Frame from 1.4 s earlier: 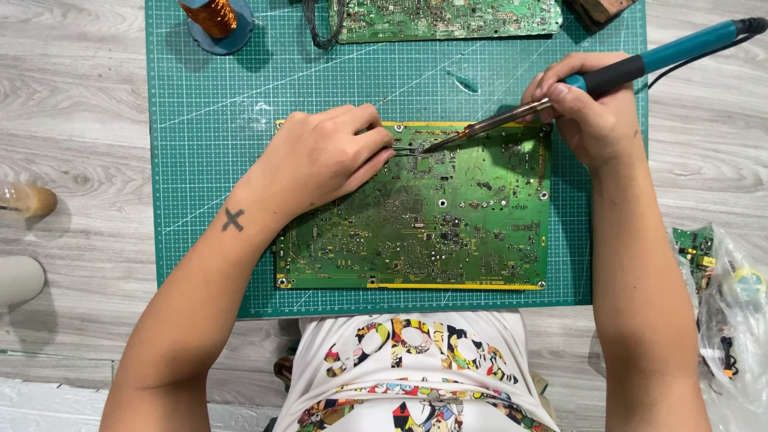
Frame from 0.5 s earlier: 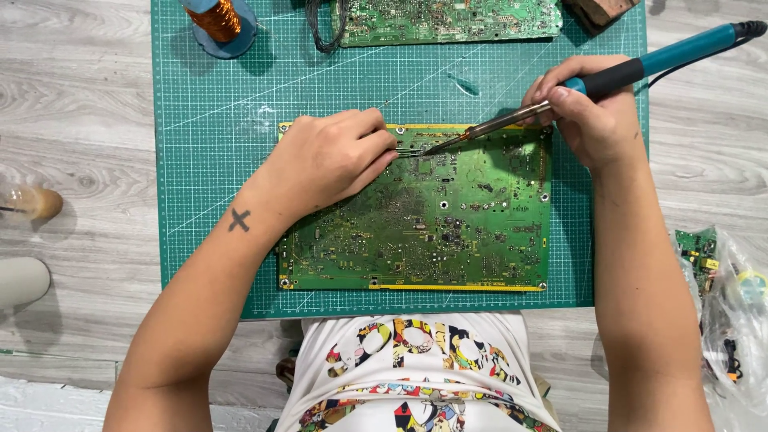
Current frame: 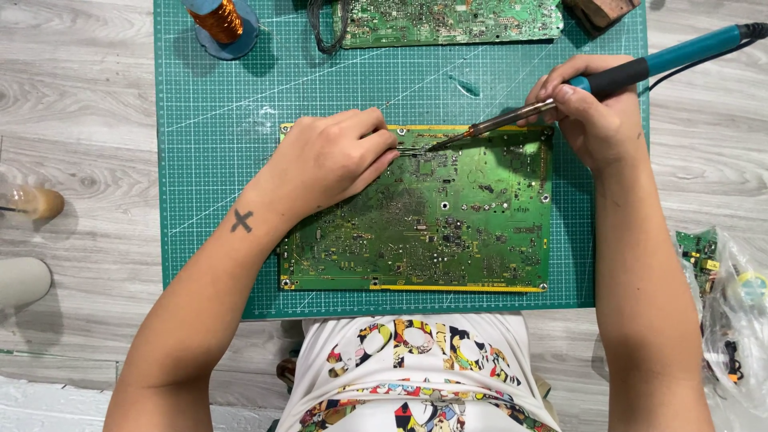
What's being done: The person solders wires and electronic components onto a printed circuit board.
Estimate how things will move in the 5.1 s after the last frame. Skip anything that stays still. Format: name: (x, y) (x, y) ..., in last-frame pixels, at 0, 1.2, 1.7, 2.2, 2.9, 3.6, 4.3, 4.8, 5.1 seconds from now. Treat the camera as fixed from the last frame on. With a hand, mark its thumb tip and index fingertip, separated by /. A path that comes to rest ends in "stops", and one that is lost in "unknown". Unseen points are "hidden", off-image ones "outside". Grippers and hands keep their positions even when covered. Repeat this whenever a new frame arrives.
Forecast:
teal and black soldering iron: (583, 85) (581, 86) (581, 81) (585, 86) (588, 87) (603, 82) (619, 78) stops
metal tweezers: (402, 151) (401, 153) (372, 154) (372, 154) (401, 149) (417, 146) stops
right hand: (557, 91)/(549, 97) (553, 91)/(544, 99) (557, 87)/(547, 94) (562, 85)/(552, 94) (564, 92)/(553, 100) (579, 90)/(562, 99) (594, 86)/(577, 97) (591, 88)/(573, 99) (588, 89)/(571, 97)

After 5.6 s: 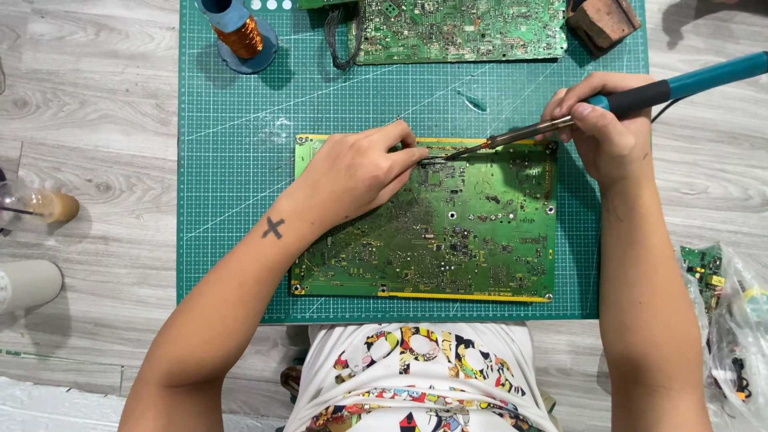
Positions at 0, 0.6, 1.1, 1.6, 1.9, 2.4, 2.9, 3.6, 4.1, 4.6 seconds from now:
teal and black soldering iron: (601, 104) (601, 104) (597, 106) (597, 106) (595, 107) (595, 108) (595, 106) (597, 106) (597, 104) (579, 105)
metal tweezers: (428, 161) (421, 163) (420, 163) (419, 162) (420, 163) (419, 163) (421, 163) (423, 160) (421, 160) (392, 157)
left hand: (410, 171)/(422, 155) (402, 170)/(409, 157) (401, 172)/(409, 156) (401, 170)/(408, 157) (401, 171)/(408, 156) (401, 172)/(408, 157) (402, 172)/(410, 157) (404, 172)/(413, 156) (401, 172)/(409, 156) (329, 150)/(328, 137)
right hand: (580, 112)/(565, 119) (582, 111)/(566, 120) (576, 115)/(560, 122) (576, 116)/(558, 124) (574, 116)/(558, 123) (573, 116)/(557, 123) (573, 115)/(557, 123) (571, 117)/(556, 117) (567, 114)/(554, 114) (550, 116)/(539, 118)

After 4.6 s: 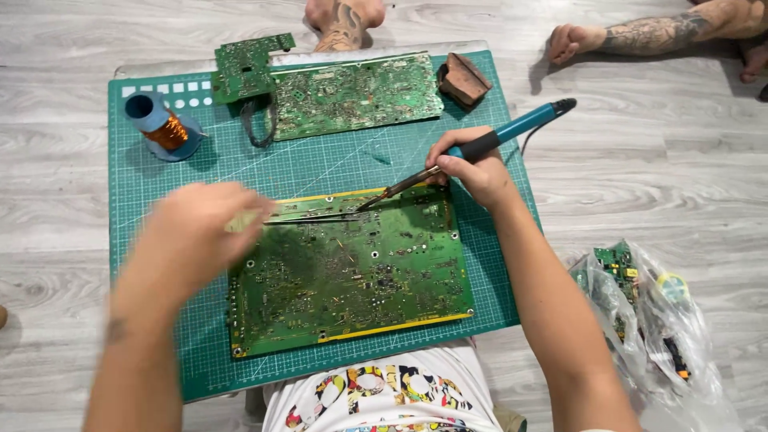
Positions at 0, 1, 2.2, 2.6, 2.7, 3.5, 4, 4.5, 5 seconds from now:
teal and black soldering iron: (460, 152) (461, 150) (461, 148) (465, 146) (467, 146) (476, 147) (473, 147) stops
metal tweezers: (312, 220) (312, 220) (312, 220) (312, 220) (312, 220) (333, 207) (341, 207) stops
left hand: (256, 217)/(255, 206) (167, 328)/(160, 325) (149, 321)/(141, 315) (4, 335)/(18, 339) (130, 278)/(131, 271) (314, 210)/(325, 196) (319, 215)/(329, 202) (329, 212)/(326, 204) (325, 215)/(325, 205)
right hand: (440, 163)/(434, 166) (440, 160)/(435, 163) (442, 159)/(434, 161) (449, 158)/(438, 158) (451, 159)/(439, 158) (461, 158)/(448, 159) (458, 158)/(447, 161) (453, 161)/(441, 159) (452, 160)/(442, 162)

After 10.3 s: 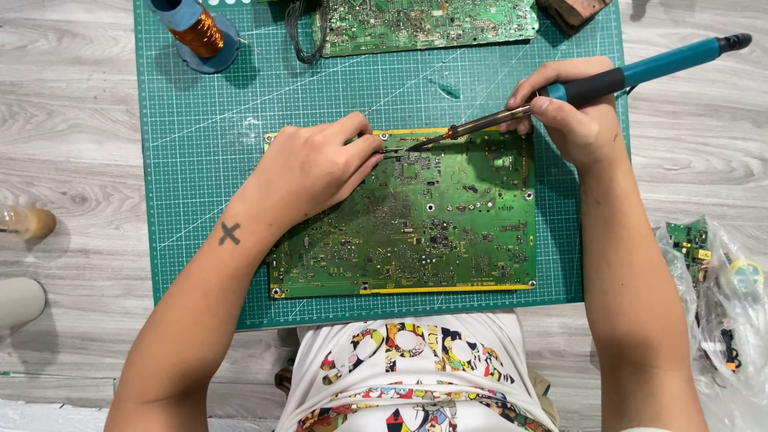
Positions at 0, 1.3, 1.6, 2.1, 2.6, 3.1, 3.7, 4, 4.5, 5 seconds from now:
teal and black soldering iron: (560, 92) (558, 97) (556, 98) (558, 96) (555, 96) (571, 88) (587, 78) (576, 78) (564, 82) (567, 89)
metal tweezers: (386, 154) (390, 164) (389, 165) (327, 214) (269, 259) (261, 214) (295, 162) (318, 123) (309, 130) (287, 94)
green circuit board with yellow edges: (401, 211) (401, 211) (401, 211) (401, 211) (399, 210) (403, 193) (433, 173) (441, 166) (444, 169) (427, 157)
left hand: (378, 159)/(371, 148) (379, 170)/(374, 160) (380, 170)/(375, 160) (348, 185)/(330, 167) (301, 307)/(263, 265) (288, 254)/(251, 222) (305, 202)/(283, 165) (326, 154)/(298, 136) (315, 133)/(295, 143) (306, 116)/(279, 117)
right hand: (536, 108)/(520, 108) (534, 111)/(519, 115) (535, 110)/(519, 114) (538, 111)/(520, 114) (534, 109)/(518, 112) (552, 103)/(533, 106) (572, 92)/(553, 100) (558, 90)/(537, 97) (546, 88)/(526, 95) (550, 103)/(530, 106)

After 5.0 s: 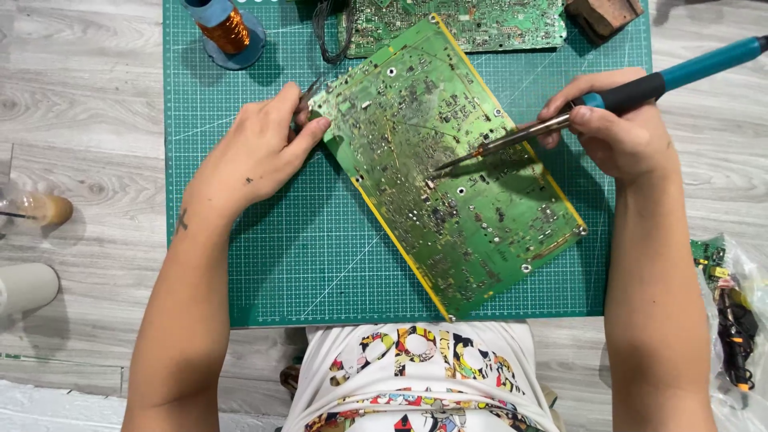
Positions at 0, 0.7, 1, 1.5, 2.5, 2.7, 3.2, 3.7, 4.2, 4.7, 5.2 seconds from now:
teal and black soldering iron: (595, 102) (593, 110) (584, 120) (570, 120) (611, 122) (609, 122) (608, 123) (605, 121) (606, 123) (608, 122) (599, 102)
metal tweezers: (306, 97) (309, 102) (297, 89) (286, 81) (423, 179) (424, 179) (426, 181) (425, 182) (421, 181) (418, 179) (319, 116)
green circuit board with yellow edges: (445, 166) (436, 162) (414, 167) (391, 177) stops
left hand: (324, 120)/(296, 120) (332, 126)/(304, 122) (324, 118)/(291, 116) (311, 102)/(274, 111) (409, 188)/(408, 173) (411, 190)/(411, 176) (412, 191)/(414, 180) (411, 193)/(413, 179) (407, 191)/(407, 178) (407, 188)/(403, 176) (330, 128)/(331, 117)
right hand: (577, 117)/(555, 117) (582, 128)/(556, 131) (583, 137)/(548, 141) (569, 131)/(536, 144) (584, 116)/(577, 140) (580, 120)/(575, 142) (577, 120)/(573, 143) (576, 121)/(571, 142) (574, 121)/(571, 142) (577, 122)/(573, 142) (609, 81)/(578, 97)

